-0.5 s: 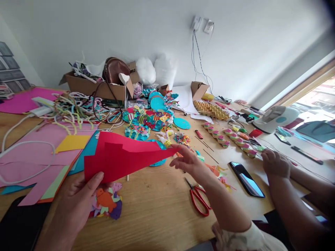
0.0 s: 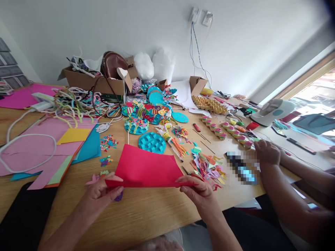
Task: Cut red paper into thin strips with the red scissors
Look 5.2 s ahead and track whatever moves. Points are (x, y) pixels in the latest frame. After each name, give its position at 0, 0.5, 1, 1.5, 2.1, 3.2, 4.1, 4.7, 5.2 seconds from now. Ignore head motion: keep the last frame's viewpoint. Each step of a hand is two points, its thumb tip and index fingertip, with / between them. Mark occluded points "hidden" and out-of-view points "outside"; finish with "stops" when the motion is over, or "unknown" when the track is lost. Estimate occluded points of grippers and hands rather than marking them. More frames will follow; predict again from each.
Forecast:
red paper sheet: (148, 169) (156, 183) (154, 182) (154, 181) (154, 181) (154, 181) (155, 181) stops
left hand: (122, 186)/(124, 186) (132, 204)/(137, 208) (133, 194)/(134, 197) (134, 189)/(142, 175) (134, 189)/(140, 192) (131, 190)/(142, 186) (133, 192)/(143, 187) (132, 191)/(137, 192) (131, 205)/(141, 196)
right hand: (180, 187)/(177, 184) (181, 203)/(179, 200) (181, 189)/(183, 199) (179, 184)/(181, 192) (178, 183)/(180, 189) (180, 182)/(182, 186) (156, 203)/(153, 192) (148, 217)/(145, 194) (148, 217)/(146, 194)

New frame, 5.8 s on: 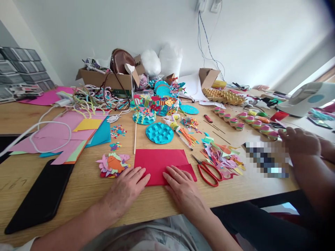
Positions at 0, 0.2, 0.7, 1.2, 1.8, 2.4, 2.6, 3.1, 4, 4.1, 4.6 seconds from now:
left hand: (139, 182)/(149, 177) (140, 183)/(149, 178) (142, 185)/(148, 183) (143, 186)/(152, 183) (144, 185)/(155, 182) (147, 185)/(159, 176) (149, 187)/(158, 175) (149, 187)/(158, 173) (149, 186)/(161, 175) (149, 186)/(160, 175) (147, 200)/(157, 184)
right hand: (165, 184)/(160, 175) (167, 183)/(162, 177) (169, 185)/(164, 183) (168, 190)/(161, 182) (192, 172)/(192, 166) (191, 175)/(189, 173) (192, 175)/(188, 174) (194, 176)/(189, 175) (176, 189)/(170, 177) (162, 199)/(160, 180) (158, 206)/(155, 182)

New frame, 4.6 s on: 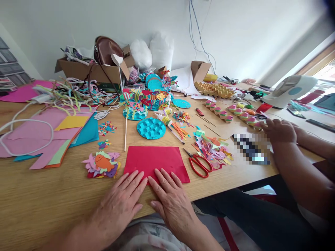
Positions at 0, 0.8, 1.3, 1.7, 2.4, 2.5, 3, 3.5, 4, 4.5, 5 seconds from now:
red paper sheet: (155, 164) (156, 165) (155, 166) (150, 163) (150, 163) (150, 163) (149, 164) (149, 164) (149, 163) (149, 164) (148, 166)
left hand: (139, 196)/(149, 180) (126, 202)/(139, 184) (119, 203)/(129, 185) (141, 201)/(154, 182) (138, 200)/(150, 180) (132, 201)/(145, 182) (113, 204)/(129, 185) (109, 209)/(124, 189) (135, 202)/(147, 182) (118, 203)/(134, 186) (108, 202)/(124, 185)
right hand: (150, 202)/(147, 178) (156, 204)/(152, 181) (168, 205)/(163, 182) (164, 203)/(158, 177) (172, 195)/(168, 176) (172, 195)/(168, 176) (175, 192)/(176, 175) (179, 191)/(179, 174) (153, 199)/(148, 179) (176, 193)/(173, 175) (185, 188)/(183, 173)

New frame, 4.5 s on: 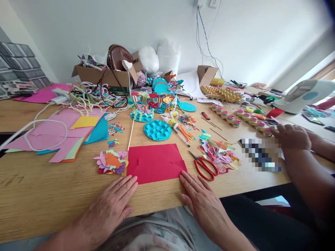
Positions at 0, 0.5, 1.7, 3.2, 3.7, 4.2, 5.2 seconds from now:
red-handled scissors: (203, 165) (203, 165) (203, 165) (196, 170) (202, 172) stops
left hand: (125, 199)/(140, 184) (116, 197)/(131, 182) (137, 204)/(150, 182) (146, 160)/(143, 156) (133, 155)/(142, 148) unknown
right hand: (181, 193)/(178, 176) (190, 189)/(189, 174) (166, 200)/(163, 175) (198, 174)/(197, 171) (194, 171)/(192, 172) (190, 165)/(188, 171) (196, 196)/(195, 200)

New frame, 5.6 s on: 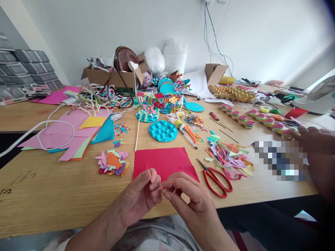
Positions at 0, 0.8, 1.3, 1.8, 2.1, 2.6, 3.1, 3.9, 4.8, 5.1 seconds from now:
left hand: (151, 170)/(150, 183) (154, 172)/(154, 177) (152, 175)/(154, 183) (154, 175)/(156, 179) (154, 177)/(156, 187) (152, 177)/(155, 187) (154, 176)/(155, 182) (155, 180)/(157, 190) (155, 179)/(156, 187) (154, 180)/(154, 187)
right hand: (166, 189)/(162, 190) (156, 179)/(154, 189) (153, 180)/(151, 187) (157, 180)/(153, 191) (156, 183)/(156, 190) (152, 184)/(152, 186) (155, 181)/(154, 195) (156, 183)/(155, 189) (157, 183)/(158, 197) (154, 182)/(156, 190)

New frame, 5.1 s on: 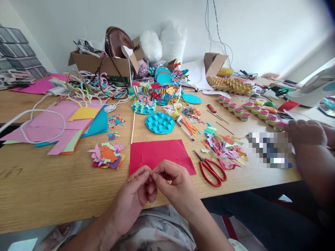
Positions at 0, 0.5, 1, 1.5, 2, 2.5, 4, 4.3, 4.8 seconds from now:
left hand: (151, 172)/(150, 179) (151, 172)/(152, 175) (150, 172)/(154, 178) (151, 174)/(152, 164) (166, 187)/(172, 192) (207, 233)/(204, 235) (161, 169)/(159, 180) (161, 170)/(161, 183) (158, 171)/(156, 183)
right hand: (151, 174)/(153, 183) (151, 176)/(148, 183) (153, 174)/(154, 183) (162, 168)/(155, 172) (185, 193)/(175, 188) (204, 181)/(194, 173) (170, 191)/(160, 166) (167, 194)/(159, 167) (158, 196)/(155, 168)

